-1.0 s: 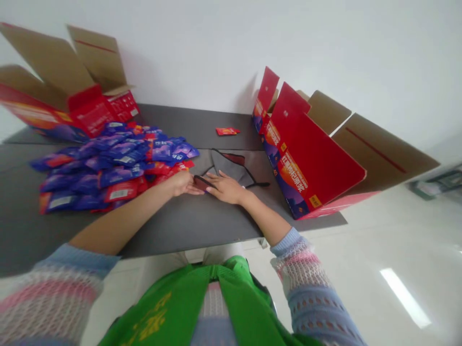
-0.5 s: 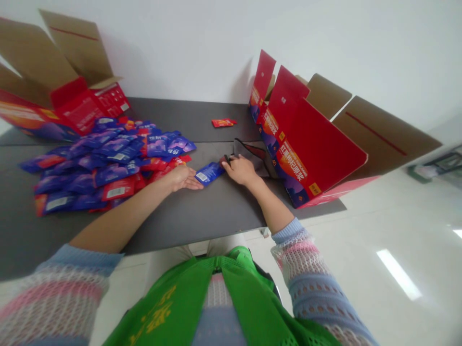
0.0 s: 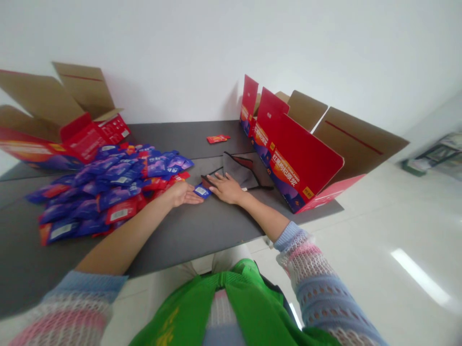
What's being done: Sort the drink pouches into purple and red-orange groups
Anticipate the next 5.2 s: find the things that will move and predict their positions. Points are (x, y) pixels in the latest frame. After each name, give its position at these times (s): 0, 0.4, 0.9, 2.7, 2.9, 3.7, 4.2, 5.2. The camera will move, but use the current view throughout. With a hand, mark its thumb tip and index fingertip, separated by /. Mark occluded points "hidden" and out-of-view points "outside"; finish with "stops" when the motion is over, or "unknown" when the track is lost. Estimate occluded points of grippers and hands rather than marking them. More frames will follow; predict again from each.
gray and brown cleaning cloth: (237, 172) (228, 176) (226, 171) (228, 178) (226, 175) (227, 168) (245, 158) (229, 179)
red-orange drink pouch: (217, 139) (217, 139) (217, 139) (217, 139) (217, 139) (212, 153) (207, 164) (193, 194)
right hand: (210, 188)/(206, 179) (209, 191)/(213, 192) (212, 184)/(225, 190) (205, 211)/(197, 195) (204, 211)/(197, 194) (205, 187)/(203, 180) (246, 153)/(241, 151) (200, 200)/(192, 190)

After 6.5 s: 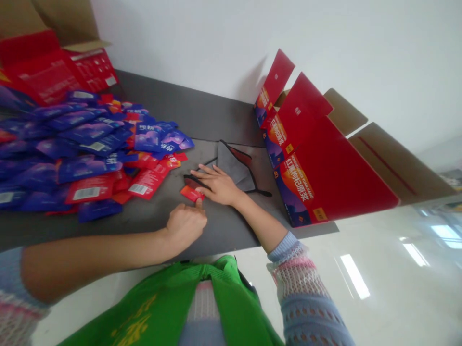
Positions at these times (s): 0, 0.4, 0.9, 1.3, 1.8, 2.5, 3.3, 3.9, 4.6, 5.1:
gray and brown cleaning cloth: (230, 170) (248, 168) (225, 176) (228, 173) (240, 168) (222, 175) (233, 167) (222, 173) (236, 168) (230, 169)
red-orange drink pouch: (193, 192) (200, 185) (195, 191) (192, 196) (198, 188) (199, 186) (200, 185) (200, 184) (199, 184) (196, 188)
right hand: (196, 190)/(188, 177) (213, 169)/(213, 164) (196, 203)/(185, 188) (198, 201)/(185, 184) (206, 179)/(202, 166) (193, 205)/(181, 192) (225, 161)/(218, 172) (193, 202)/(185, 197) (219, 168)/(214, 171) (200, 183)/(192, 172)

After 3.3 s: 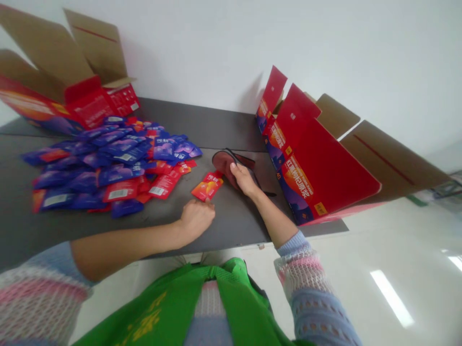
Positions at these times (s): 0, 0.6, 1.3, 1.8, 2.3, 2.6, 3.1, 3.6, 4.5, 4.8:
gray and brown cleaning cloth: (237, 169) (227, 175) (240, 170) (235, 171) (237, 169) (231, 176) (250, 176) (249, 176) (249, 171) (234, 172)
left hand: (209, 207)/(206, 210) (206, 209)/(205, 211) (209, 206)/(205, 208) (211, 206)/(206, 204) (213, 203)/(207, 207) (212, 205)/(208, 209) (214, 204)/(207, 206) (210, 206)/(208, 206) (212, 194)/(201, 185) (210, 194)/(197, 190)
right hand: (229, 164)/(224, 175) (202, 202)/(196, 198) (224, 170)/(220, 175) (208, 185)/(201, 176) (230, 165)/(228, 179) (204, 201)/(195, 192) (216, 175)/(216, 167) (217, 177)/(216, 172) (233, 162)/(241, 148) (224, 165)/(227, 149)

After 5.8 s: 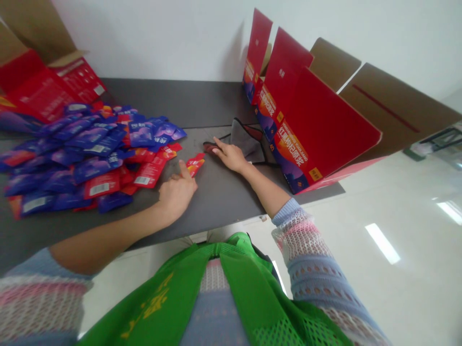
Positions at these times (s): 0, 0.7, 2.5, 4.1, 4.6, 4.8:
gray and brown cleaning cloth: (244, 144) (224, 153) (233, 138) (227, 149) (227, 144) (239, 141)
red-orange drink pouch: (193, 166) (194, 153) (195, 158) (193, 168) (196, 167) (198, 162)
left hand: (193, 179)/(181, 164) (189, 169)/(194, 165) (198, 171)/(198, 161) (201, 174)/(199, 165) stops
right hand: (213, 149)/(213, 138) (190, 179)/(180, 160) (253, 129)/(238, 124) (199, 165)/(189, 154) (202, 162)/(197, 160) (211, 153)/(210, 150)

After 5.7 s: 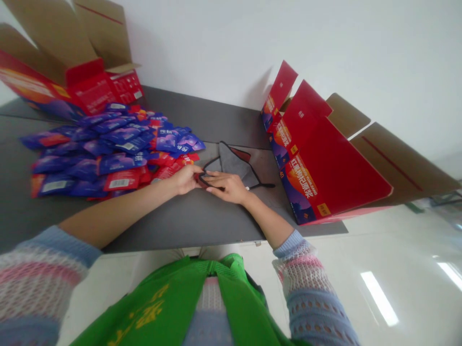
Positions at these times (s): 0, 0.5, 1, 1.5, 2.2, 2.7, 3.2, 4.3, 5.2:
gray and brown cleaning cloth: (232, 167) (247, 162) (227, 167) (241, 157) (247, 155) (236, 161) (246, 165) (243, 160) (244, 155)
red-orange drink pouch: (200, 179) (211, 178) (210, 175) (209, 172) (220, 165) (215, 175) (209, 177) (214, 177) (207, 161)
left hand: (205, 173)/(210, 171) (210, 175)/(212, 174) (204, 164)/(210, 171) (204, 170)/(212, 167) (211, 178)/(209, 178) (200, 184)/(201, 182) (201, 191)/(201, 192) (203, 188)/(202, 189) (196, 162)/(199, 165)
right hand: (208, 189)/(199, 185) (219, 170)/(217, 174) (205, 195)/(194, 187) (225, 172)/(221, 167) (250, 152)/(243, 148) (238, 158)/(228, 159) (217, 181)/(210, 169) (229, 176)/(226, 177) (259, 150)/(245, 141)

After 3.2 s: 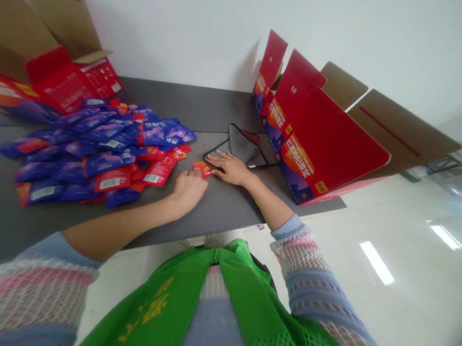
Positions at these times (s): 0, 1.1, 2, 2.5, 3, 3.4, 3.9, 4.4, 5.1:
gray and brown cleaning cloth: (241, 151) (237, 147) (237, 141) (226, 159) (253, 153) (244, 156) (237, 148) (235, 155) (228, 156)
red-orange drink pouch: (204, 168) (209, 167) (200, 151) (204, 156) (207, 162) (204, 158) (200, 155) (206, 165) (204, 153)
left hand: (198, 183)/(198, 184) (199, 179)/(199, 181) (188, 154)/(192, 156) (203, 166)/(205, 164) (200, 164)/(202, 166) (198, 159)/(198, 162) (194, 159)/(197, 161) (203, 164)/(204, 164) (201, 162)/(205, 158)
right hand: (213, 171)/(204, 160) (225, 164)/(222, 166) (252, 133)/(237, 126) (197, 178)/(192, 159) (221, 163)/(229, 149) (211, 170)/(213, 161) (243, 141)/(236, 145) (214, 156)/(213, 148) (209, 165)/(219, 181)

